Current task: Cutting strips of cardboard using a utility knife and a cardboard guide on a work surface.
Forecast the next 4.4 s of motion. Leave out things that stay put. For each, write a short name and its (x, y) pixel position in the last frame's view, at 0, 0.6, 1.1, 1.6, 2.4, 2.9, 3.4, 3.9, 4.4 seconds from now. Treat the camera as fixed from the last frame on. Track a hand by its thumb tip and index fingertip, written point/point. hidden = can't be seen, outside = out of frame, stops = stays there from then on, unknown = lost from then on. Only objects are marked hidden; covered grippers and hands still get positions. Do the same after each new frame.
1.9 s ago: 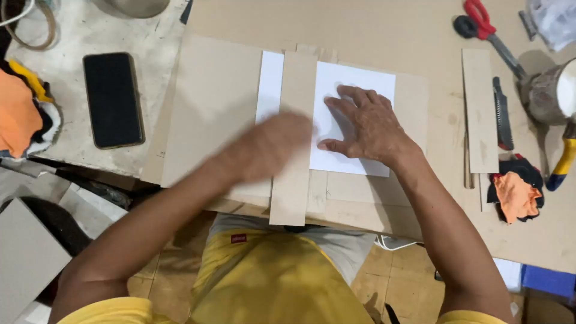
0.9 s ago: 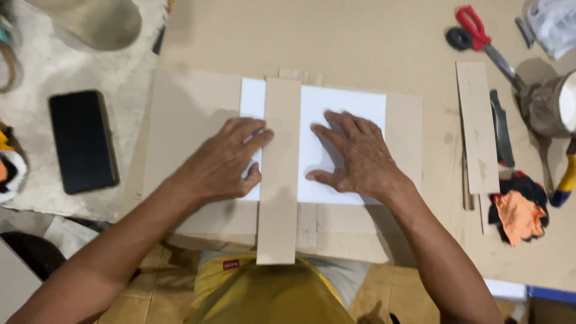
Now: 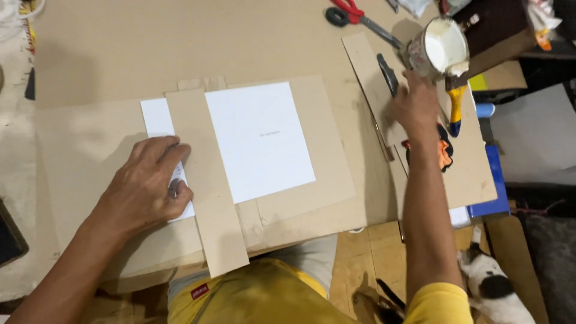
long cardboard guide strip: (206, 178) (204, 167) (210, 166) (218, 165) (219, 162) (222, 171) stops
left hand: (177, 183)/(188, 149) (184, 190)/(185, 150) (183, 191)/(188, 149) (184, 191)/(198, 144) (188, 192)/(200, 139) (191, 189)/(201, 141) (193, 191)/(204, 140) (195, 191)/(204, 139) (197, 193)/(204, 140)
right hand: (400, 89)/(402, 72) (246, 254)/(247, 238) (219, 270)/(231, 239) (225, 269)/(237, 241) (225, 269)/(239, 239) (219, 268)/(238, 237) (216, 269)/(239, 237) stops

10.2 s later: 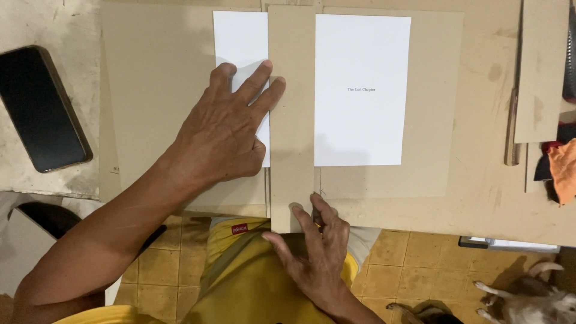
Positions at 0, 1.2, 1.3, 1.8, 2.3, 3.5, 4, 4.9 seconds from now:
long cardboard guide strip: (292, 120) (293, 124) (293, 124) (292, 120) (293, 120) (287, 128) (284, 129) (289, 128)
left hand: (255, 144)/(279, 83) (254, 139)/(281, 80) (254, 139)/(281, 81) (255, 143)/(279, 82) (263, 137)/(280, 81) (286, 144)/(293, 75) (285, 144)/(292, 72) (292, 145)/(298, 75)
right hand: (263, 234)/(296, 207) (263, 232)/(296, 203) (263, 231)/(296, 203) (263, 235)/(296, 207) (264, 234)/(296, 207) (406, 256)/(401, 245) (434, 228)/(431, 217) (395, 106)/(423, 81)

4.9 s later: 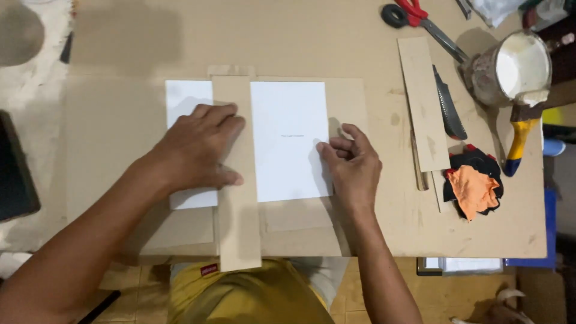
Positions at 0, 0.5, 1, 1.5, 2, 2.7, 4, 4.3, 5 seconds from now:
left hand: (239, 184)/(241, 126) (200, 141)/(190, 105) (176, 167)/(139, 122) (181, 165)/(146, 124) (182, 165)/(150, 127) (231, 171)/(242, 141) (249, 186)/(254, 126) (248, 188)/(254, 128) (293, 112)/(322, 93)
right hand: (321, 147)/(341, 128) (319, 148)/(338, 133) (316, 147)/(331, 135) (316, 148)/(328, 139) (313, 149)/(325, 140) (318, 148)/(335, 132) (339, 210)/(344, 201) (339, 200)/(334, 190) (331, 199)/(331, 191)

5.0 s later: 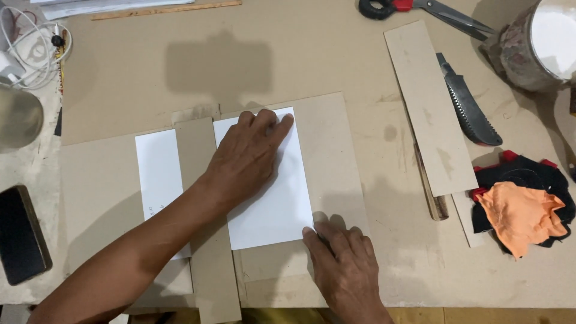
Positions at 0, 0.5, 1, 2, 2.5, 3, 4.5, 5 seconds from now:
black and grey utility knife: (468, 104) (468, 104) (468, 104) (468, 104) (468, 104) (468, 104) (465, 101) (526, 120)
left hand: (258, 146)/(286, 120) (285, 142)/(286, 112) (290, 154)/(287, 116) (253, 146)/(257, 120) (210, 230)/(201, 184) (209, 236)/(202, 185) (212, 238)/(207, 174) (214, 242)/(205, 182)
right hand: (312, 238)/(307, 232) (309, 236)/(306, 232) (323, 255)/(321, 252) (302, 244)/(297, 235) (307, 240)/(299, 236) (306, 244)/(299, 233) (468, 144)/(470, 124) (475, 160)/(487, 130)

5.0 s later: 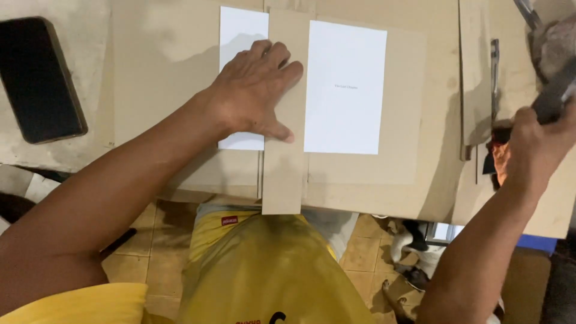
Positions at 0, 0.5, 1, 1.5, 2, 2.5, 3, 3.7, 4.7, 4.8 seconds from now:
black and grey utility knife: (556, 93) (419, 179) (347, 144) (337, 97) (323, 77) (319, 69) (315, 63) (317, 77) (361, 171) (359, 182)
left hand: (287, 142)/(288, 82) (284, 144)/(285, 83) (288, 144)/(295, 68) (287, 146)/(296, 60) (293, 148)/(299, 51) (295, 153)/(300, 55) (294, 154)/(297, 55) (287, 145)/(298, 55) (284, 149)/(281, 80) (286, 151)/(280, 78)
right hand: (528, 110)/(553, 86) (400, 198)/(390, 193) (343, 167)/(360, 141) (333, 113)/(350, 83) (321, 91)/(335, 60) (314, 82)/(329, 51) (310, 72)/(320, 41) (310, 93)/(321, 58) (359, 199)/(372, 171) (356, 213)/(370, 184)

